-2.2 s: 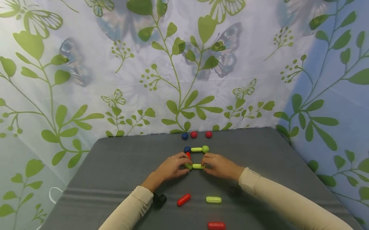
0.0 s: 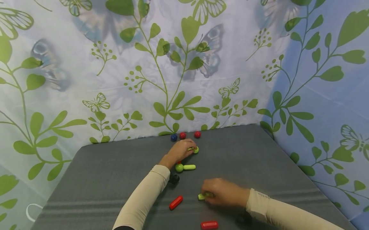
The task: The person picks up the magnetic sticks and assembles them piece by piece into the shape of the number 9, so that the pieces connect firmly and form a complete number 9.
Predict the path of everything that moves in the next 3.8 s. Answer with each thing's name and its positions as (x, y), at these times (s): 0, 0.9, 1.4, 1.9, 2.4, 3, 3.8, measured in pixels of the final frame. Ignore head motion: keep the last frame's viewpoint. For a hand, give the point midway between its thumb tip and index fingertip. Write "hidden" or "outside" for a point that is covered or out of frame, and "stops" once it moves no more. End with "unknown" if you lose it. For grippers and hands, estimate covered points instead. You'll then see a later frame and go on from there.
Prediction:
lime green magnetic stick: (204, 196) (200, 154) (199, 154) (196, 153) (196, 155) stops
left hand: (198, 151) (198, 151) (198, 151) (198, 151) (198, 151) (196, 152) (191, 170)
right hand: (208, 200) (204, 157) (202, 156) (200, 157) (197, 158) (198, 153) (199, 136)

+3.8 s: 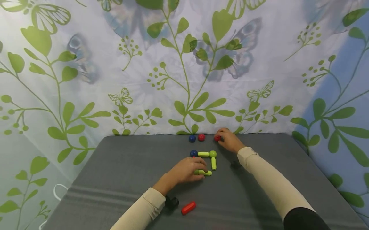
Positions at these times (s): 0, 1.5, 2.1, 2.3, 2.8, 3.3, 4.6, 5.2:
red magnetic ball: (217, 138) (218, 138) (220, 147) (220, 158) (217, 174) stops
right hand: (219, 140) (221, 141) (222, 150) (222, 160) (220, 177) (217, 178) (217, 165) (215, 167)

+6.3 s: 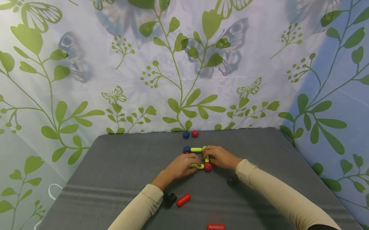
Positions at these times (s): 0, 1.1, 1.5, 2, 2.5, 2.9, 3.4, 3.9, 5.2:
red magnetic stick: (216, 227) (216, 227) (216, 227) (215, 227) (215, 227) (215, 227) (215, 226) (216, 177) (211, 171)
right hand: (209, 160) (214, 166) (217, 194) outside outside outside outside (217, 183) (213, 176)

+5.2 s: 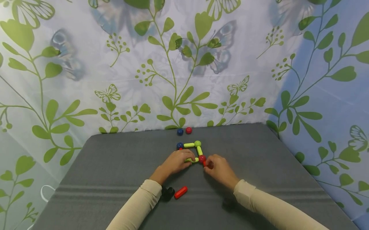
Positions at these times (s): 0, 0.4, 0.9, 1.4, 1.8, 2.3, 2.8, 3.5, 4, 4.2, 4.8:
red magnetic ball: (189, 130) (189, 130) (189, 130) (189, 130) (189, 130) (188, 129) (190, 129) (196, 130) (199, 136) (203, 144) (209, 175)
left hand: (196, 163) (196, 163) (195, 163) (197, 162) (197, 162) (197, 161) (197, 161) (197, 161) (197, 161) (200, 161) (205, 163)
right hand: (208, 168) (205, 169) (204, 169) (207, 158) (199, 125) (189, 128) (191, 131) (198, 134) (201, 139) (204, 147) (211, 178)

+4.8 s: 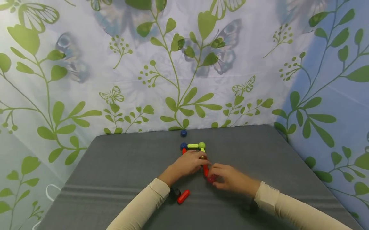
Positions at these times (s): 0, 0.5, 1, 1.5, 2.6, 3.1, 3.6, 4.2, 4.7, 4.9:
red magnetic ball: (212, 179) (209, 184) (207, 184) stops
red magnetic stick: (183, 197) (183, 197) (183, 197) (183, 197) (183, 197) (183, 197) (184, 187) (190, 181) (193, 179) (194, 179)
left hand: (208, 167) (208, 169) (209, 169) (209, 169) (191, 183) (188, 201) (188, 190) (193, 183) (196, 182) (196, 181)

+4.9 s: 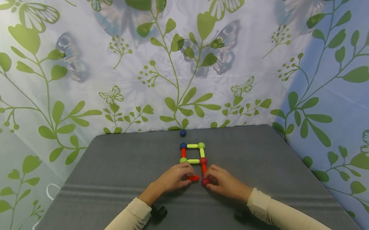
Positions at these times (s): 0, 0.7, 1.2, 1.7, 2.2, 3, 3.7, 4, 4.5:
blue magnetic ball: (183, 133) (183, 133) (183, 133) (183, 133) (182, 132) (179, 133) (179, 163) (182, 174) (183, 178)
left hand: (195, 181) (197, 180) (185, 159) (177, 137) (186, 131) (185, 135) (185, 166) (187, 178) (189, 181)

